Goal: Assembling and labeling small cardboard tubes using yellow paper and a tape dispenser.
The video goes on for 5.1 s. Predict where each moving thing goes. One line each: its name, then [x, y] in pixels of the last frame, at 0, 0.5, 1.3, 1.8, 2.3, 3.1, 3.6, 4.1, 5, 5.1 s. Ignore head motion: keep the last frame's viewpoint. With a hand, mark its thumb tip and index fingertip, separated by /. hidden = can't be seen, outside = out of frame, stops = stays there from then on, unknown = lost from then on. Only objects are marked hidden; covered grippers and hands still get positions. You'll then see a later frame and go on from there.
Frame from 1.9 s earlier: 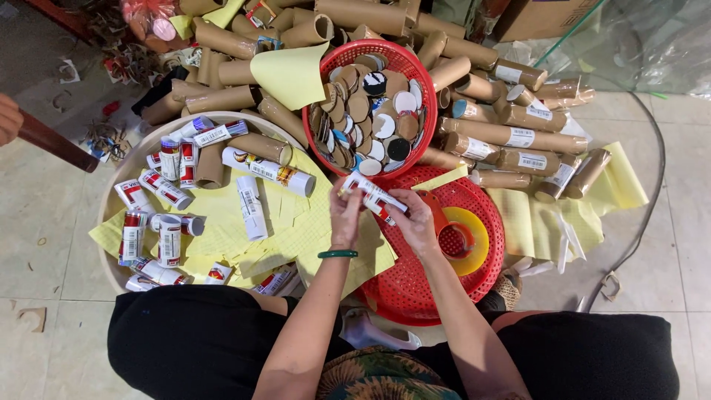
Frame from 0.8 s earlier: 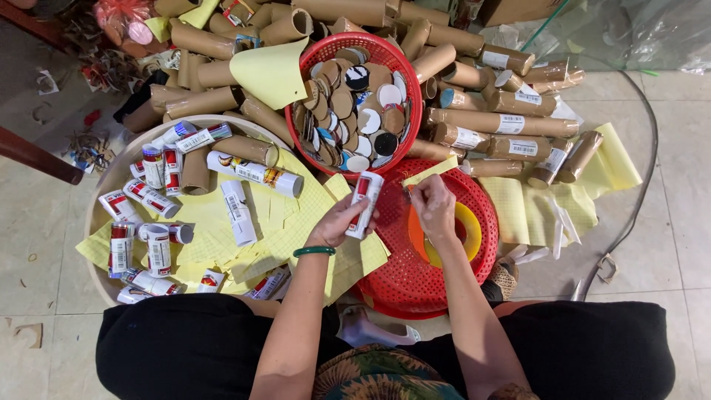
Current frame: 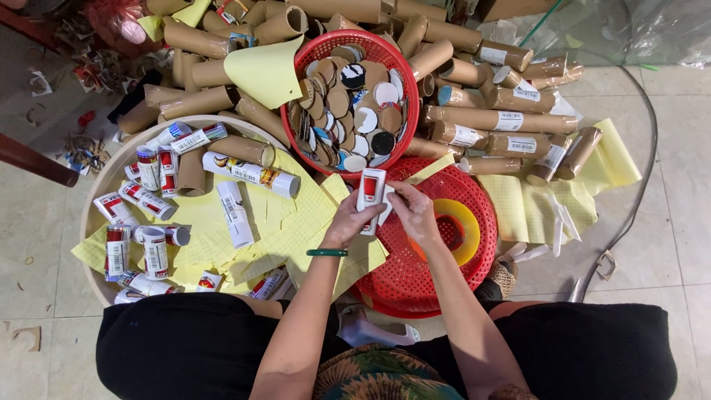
small red and white product tube: [370, 200] [339, 188] [316, 187] [298, 164] [347, 148] [368, 214] hidden hidden hidden hidden
white barcode label: [384, 204] [403, 198] [359, 179] stops
yellow paper sheet: [267, 72] [267, 72] [267, 72] [285, 71] [335, 130] [362, 203] [359, 208] [347, 194] [319, 186] [312, 184]
left hand: [383, 207]/[376, 192] [354, 192]/[347, 186] [311, 183]/[316, 175] [293, 160]/[299, 156] [346, 152]/[341, 142] [367, 225]/[368, 208] [360, 234]/[352, 212] [351, 211]/[341, 224] [330, 183]/[325, 175] [322, 179]/[322, 176]
right hand: [390, 198]/[388, 184] [413, 190]/[410, 185] [336, 147]/[331, 139] [344, 134]/[339, 124] [383, 184]/[385, 170] [378, 220]/[374, 216] [368, 232]/[371, 216] [364, 223]/[362, 200] [338, 211]/[349, 179] [338, 234]/[342, 187]

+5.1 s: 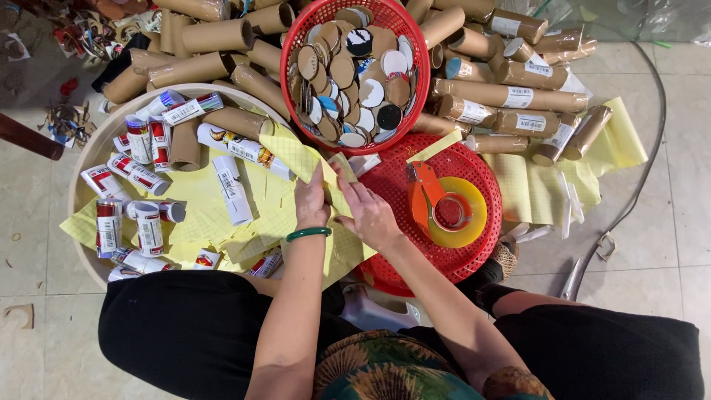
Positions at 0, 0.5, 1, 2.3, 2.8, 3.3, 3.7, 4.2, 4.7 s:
yellow paper sheet: [311, 169] [326, 165] [383, 176] [368, 192] [373, 193] [362, 147] [336, 163] [327, 161] [294, 151]
left hand: [321, 163]/[321, 159] [343, 163]/[336, 159] [381, 197]/[377, 176] [379, 193]/[376, 187] [369, 178]/[378, 164] [390, 170]/[379, 152] [350, 165]/[347, 160] [338, 162]/[339, 158] [310, 155]/[307, 144]
right hand: [338, 221]/[342, 172] [345, 217]/[358, 198] [405, 166]/[397, 161] [399, 178]/[388, 159] [394, 193]/[392, 163] [390, 190]/[393, 161] [385, 170]/[389, 154] [377, 154]/[381, 150] [384, 149]/[375, 151]

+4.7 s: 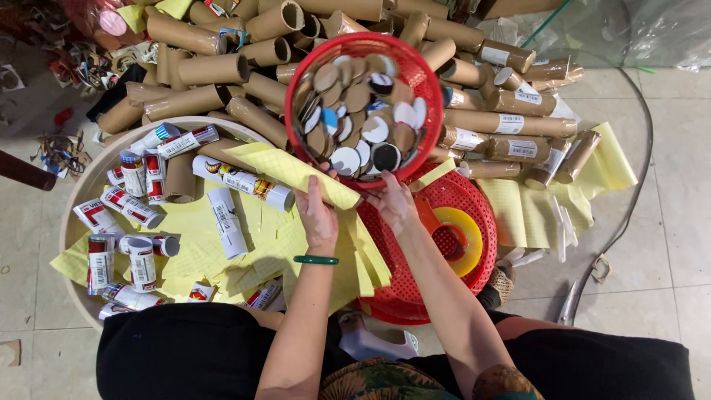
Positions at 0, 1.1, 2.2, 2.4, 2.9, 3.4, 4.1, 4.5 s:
yellow paper sheet: [295, 173] [292, 165] [317, 157] [295, 148] [341, 156] [396, 171] [392, 201] [402, 215]
red basket of cardboard discs: [363, 109] [288, 119] [296, 124] stops
short brown cardboard tube: hidden [385, 101] [394, 121] [396, 144] [395, 208] [395, 205] [399, 210] [407, 222]
left hand: [312, 178]/[309, 168] [313, 175]/[300, 168] [338, 166]/[328, 154] [318, 159]/[316, 145] [360, 169]/[358, 151] [394, 190]/[388, 160] [405, 222]/[396, 185] [402, 213]/[406, 199]
right hand: [384, 171]/[375, 172] [351, 164]/[346, 166] [404, 131]/[404, 129] [409, 154]/[411, 151] [389, 217]/[402, 204] [409, 193]/[414, 182] [400, 198]/[402, 188] [411, 220]/[407, 209]

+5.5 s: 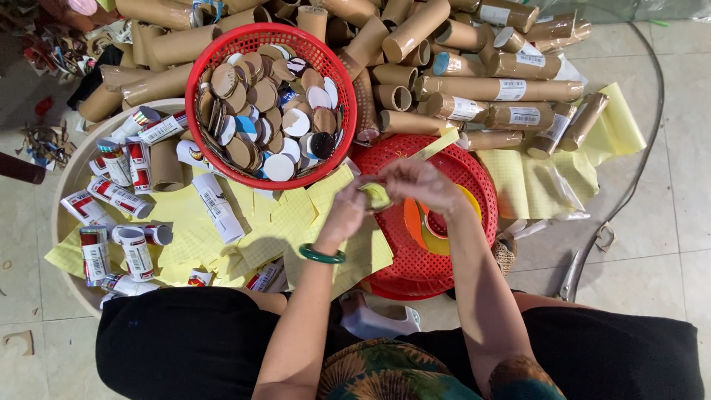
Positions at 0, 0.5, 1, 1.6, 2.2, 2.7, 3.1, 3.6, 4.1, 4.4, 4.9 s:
white barcode label: hidden [346, 168] [397, 159] [370, 172] [398, 176] [419, 164] [421, 164] [390, 172] [323, 135] [410, 166] [411, 170]
yellow paper sheet: [374, 196] [319, 196] hidden hidden hidden hidden hidden hidden hidden hidden hidden
short brown cardboard tube: [374, 200] [329, 222] [380, 203] [376, 202] [376, 202] [376, 202] [376, 202] [376, 202] [376, 202] [368, 191] [371, 178]
white label backing paper: hidden hidden hidden hidden hidden hidden hidden [423, 201] [556, 137] [627, 239] [627, 239]
left hand: [364, 194]/[376, 184] [306, 193]/[313, 190] [358, 174]/[354, 175] [378, 175]/[375, 163] [387, 178]/[366, 149] [391, 187]/[392, 180] [390, 189]/[393, 178] [369, 174]/[373, 173] [308, 155]/[307, 154] [393, 188]/[398, 183] [369, 185]/[369, 169]
right hand: [387, 189]/[382, 182] [362, 182]/[349, 170] [416, 167]/[414, 167] [397, 189]/[393, 187] [399, 188]/[397, 186] [400, 187]/[401, 184] [402, 187]/[403, 184] [412, 179]/[409, 176] [498, 155]/[479, 148] [410, 172]/[415, 154] [440, 167]/[431, 158]

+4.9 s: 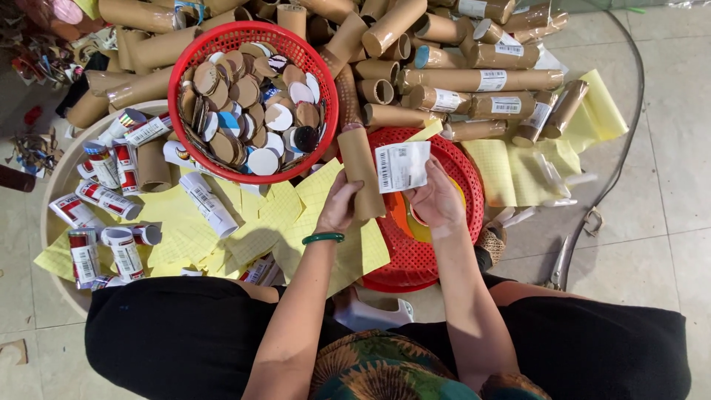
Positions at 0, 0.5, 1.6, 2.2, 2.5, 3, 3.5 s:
white barcode label: [402, 166] [383, 172] [378, 190] hidden hidden hidden hidden
short brown cardboard tube: [361, 173] [363, 172] [383, 178] [378, 177] [383, 183] [374, 178] [371, 187]
left hand: [361, 182]/[361, 166] [346, 166]/[362, 161] [360, 166]/[385, 174] [392, 203]/[376, 148] [393, 213]/[388, 158] [387, 199]/[378, 157] [372, 208]/[369, 165]
right hand: [430, 161]/[421, 153] [411, 169]/[405, 156] [382, 181]/[396, 152] [373, 206]/[381, 161] [371, 211]/[383, 165] [362, 201]/[371, 164] [360, 210]/[373, 170]

